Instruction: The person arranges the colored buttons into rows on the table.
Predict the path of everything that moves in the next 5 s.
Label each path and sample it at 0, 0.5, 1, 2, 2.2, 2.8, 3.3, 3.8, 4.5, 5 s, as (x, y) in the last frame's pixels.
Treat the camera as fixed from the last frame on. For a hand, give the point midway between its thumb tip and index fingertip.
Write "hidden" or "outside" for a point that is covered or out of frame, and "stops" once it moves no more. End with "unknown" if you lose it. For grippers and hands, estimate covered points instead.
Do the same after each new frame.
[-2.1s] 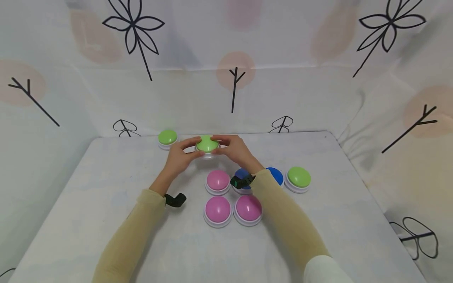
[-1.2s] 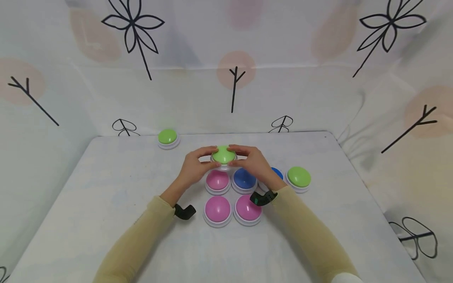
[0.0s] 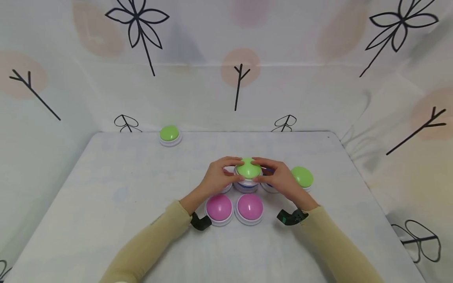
green button with white base: (249, 171) (261, 179) (270, 190) (281, 207) stops
left hand: (251, 171) (264, 179) (272, 190) (278, 205) (279, 206) (279, 204) (279, 203) (280, 203) (274, 194) (250, 178)
right hand: (258, 171) (270, 180) (280, 191) (291, 208) (291, 209) (289, 211) (289, 209) (290, 208) (291, 196) (281, 185)

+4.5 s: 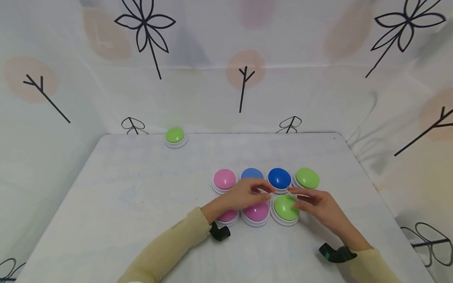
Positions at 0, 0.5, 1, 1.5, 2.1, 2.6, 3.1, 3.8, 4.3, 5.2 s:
left hand: (279, 195) (256, 179) (221, 163) (193, 155) (175, 150) (173, 144) (172, 139) (175, 137) (175, 139) (179, 140)
right hand: (297, 198) (286, 186) (267, 177) (242, 165) (213, 152) (200, 142) (190, 140) (185, 141) (189, 141) (189, 139)

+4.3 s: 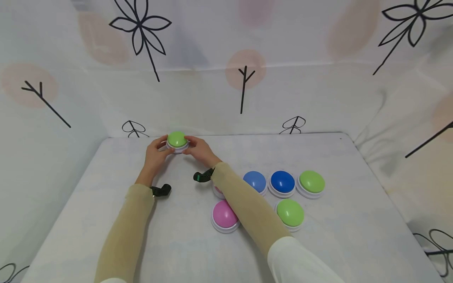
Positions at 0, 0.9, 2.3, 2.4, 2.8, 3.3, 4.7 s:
green button with white base: (177, 141) (178, 143) (191, 141) (192, 141) (201, 144) (214, 147) (252, 166)
left hand: (176, 142) (179, 142) (193, 141) (195, 142) (204, 144) (217, 148) (253, 166)
right hand: (189, 144) (189, 142) (202, 140) (203, 140) (212, 142) (227, 147) (265, 165)

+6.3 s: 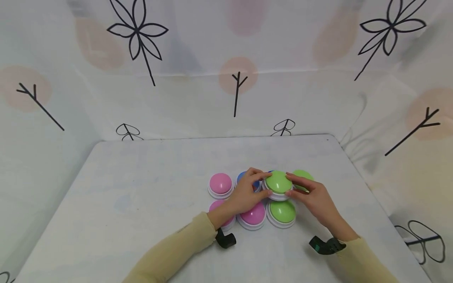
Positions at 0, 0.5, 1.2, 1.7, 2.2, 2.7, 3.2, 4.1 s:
green button with white base: (279, 185) (288, 188) (306, 194) (310, 200) (312, 206) (313, 212) stops
left hand: (279, 184) (289, 186) (303, 196) (305, 203) (308, 212) (309, 217) (308, 212) (299, 195)
right hand: (293, 184) (303, 187) (322, 194) (325, 197) (327, 203) (327, 210) (327, 209) (330, 197)

